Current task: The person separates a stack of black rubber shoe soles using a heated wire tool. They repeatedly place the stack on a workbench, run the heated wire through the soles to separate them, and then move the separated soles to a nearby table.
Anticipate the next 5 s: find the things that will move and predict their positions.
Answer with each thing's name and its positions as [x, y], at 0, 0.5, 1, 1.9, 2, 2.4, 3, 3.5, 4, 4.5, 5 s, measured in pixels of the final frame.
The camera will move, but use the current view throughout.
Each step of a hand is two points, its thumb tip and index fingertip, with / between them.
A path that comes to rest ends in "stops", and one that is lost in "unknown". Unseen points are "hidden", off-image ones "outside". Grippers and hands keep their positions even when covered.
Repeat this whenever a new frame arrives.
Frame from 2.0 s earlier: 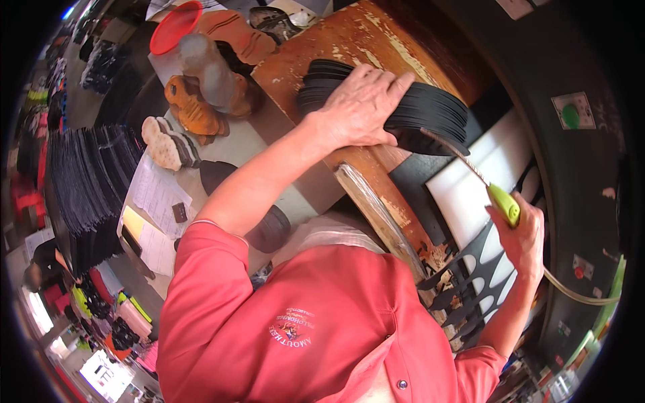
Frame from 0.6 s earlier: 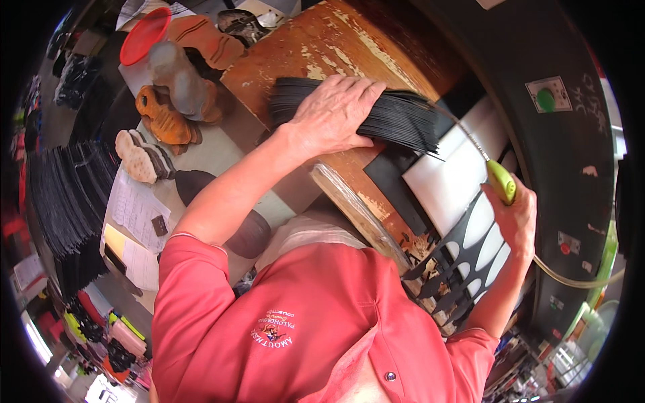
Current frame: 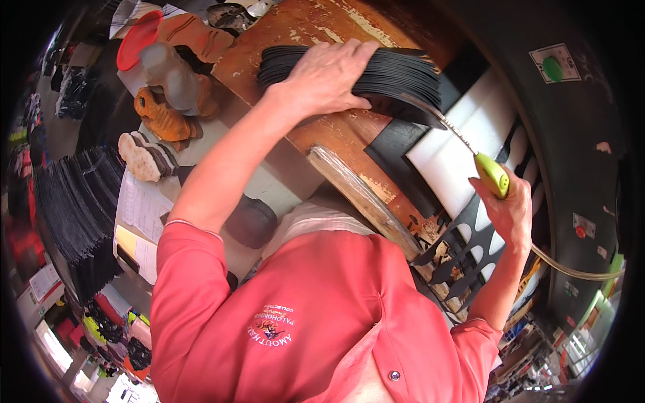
stack of black rubber soles: [358, 79] [308, 77] [340, 68] [404, 28] [377, 4] [333, 18] [387, 44] [477, 72] [394, 75] [334, 56] [330, 77]
green-handled tool with metal nozzle: [491, 173] [470, 128] [519, 145] [512, 201] [479, 202] [460, 200] [409, 125] [466, 115] [446, 53] stops
left hand: [367, 101]/[375, 45] [359, 83]/[370, 43] [367, 92]/[381, 32] [420, 24]/outside outside outside outside/[364, 0] [464, 82]/[477, 33] [403, 107]/[416, 37] [382, 89]/[383, 11] [385, 117]/[382, 28]
right hand: [473, 181]/[482, 172] [424, 144]/[436, 126] [492, 142]/[502, 134] [517, 197]/[522, 188] [502, 200]/[508, 194] [477, 191]/[486, 186] [524, 183]/[526, 177] [548, 176]/[551, 176] [469, 65]/[473, 45] [432, 41]/[421, 26] [440, 59]/[425, 44]

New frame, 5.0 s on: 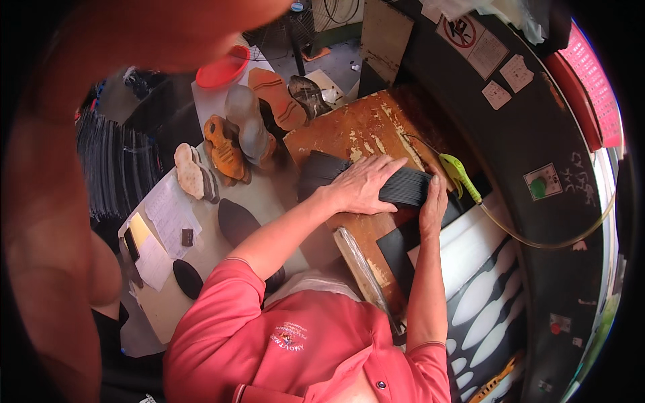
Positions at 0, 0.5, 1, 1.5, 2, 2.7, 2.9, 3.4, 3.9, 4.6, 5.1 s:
stack of black rubber soles: [368, 181] [362, 182] [356, 181] [363, 179] [369, 178] [366, 179] [372, 179] [367, 182] [370, 176] [405, 161] [379, 148]
green-handled tool with metal nozzle: [458, 173] [458, 173] [458, 173] [458, 173] [458, 173] [458, 173] [458, 173] [458, 176] [483, 238] [486, 270] [461, 284]
left hand: [392, 212]/[403, 159] [385, 205]/[394, 155] [376, 209]/[391, 161] [330, 189]/[336, 149] [336, 192]/[347, 151] [379, 201]/[391, 157] [382, 199]/[391, 164] [380, 201]/[390, 166] [381, 197]/[392, 159] [414, 159]/[398, 130] [348, 114]/[377, 113]
right hand: [434, 180]/[430, 169] [441, 175]/[429, 157] [382, 206]/[405, 166] [383, 202]/[405, 165] [388, 203]/[409, 162] [386, 198]/[400, 165] [408, 192]/[421, 161] [431, 180]/[438, 181] [451, 225]/[460, 223] [467, 256]/[475, 252] [458, 273]/[467, 273]

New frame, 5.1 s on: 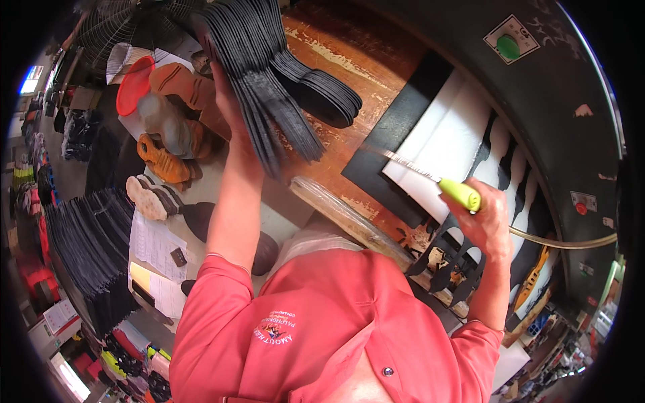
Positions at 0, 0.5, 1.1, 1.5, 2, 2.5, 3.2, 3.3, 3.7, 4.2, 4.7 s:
stack of black rubber soles: [274, 79] [273, 96] [280, 91] [280, 70] [299, 98] [289, 109] [291, 112] [291, 115] [291, 113] [290, 82] [252, 145]
green-handled tool with metal nozzle: [460, 193] [449, 126] [433, 180] [466, 171] [460, 143] [450, 132] [440, 106] [441, 105] [442, 129] [427, 124] [264, 84]
left hand: [210, 64]/[252, 41] [213, 91]/[257, 61] [210, 64]/[234, 47] [236, 56]/[236, 38] [299, 116]/[278, 62] [297, 118]/[276, 66] [293, 122]/[277, 74] [290, 122]/[279, 78] [285, 122]/[272, 80] [227, 109]/[218, 77] [154, 196]/[169, 171]
right hand: [447, 197]/[459, 193] [419, 136]/[434, 129] [406, 185]/[421, 184] [429, 174]/[441, 166] [427, 148]/[440, 143] [423, 139]/[434, 130] [401, 114]/[411, 101] [399, 116]/[410, 103] [406, 142]/[418, 128] [378, 157]/[401, 114] [227, 254]/[251, 181]

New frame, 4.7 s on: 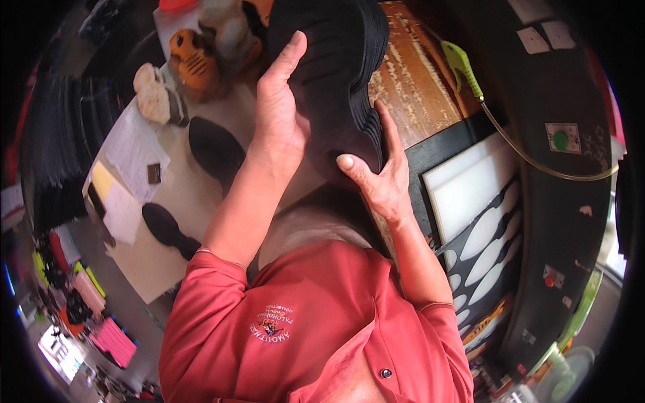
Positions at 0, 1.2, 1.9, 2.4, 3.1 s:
stack of black rubber soles: [331, 81] [222, 201] [208, 190] stops
black slotted rubber sole: hidden hidden [139, 267] [126, 284] [132, 278]
left hand: [297, 33]/[320, 28] [146, 278]/[151, 258] [123, 271]/[132, 258] [112, 285]/[119, 275] [123, 276]/[130, 272]
right hand: [334, 164]/[381, 104] [190, 294]/[201, 261] [154, 293]/[164, 262] [137, 304]/[143, 280] [142, 297]/[143, 277]

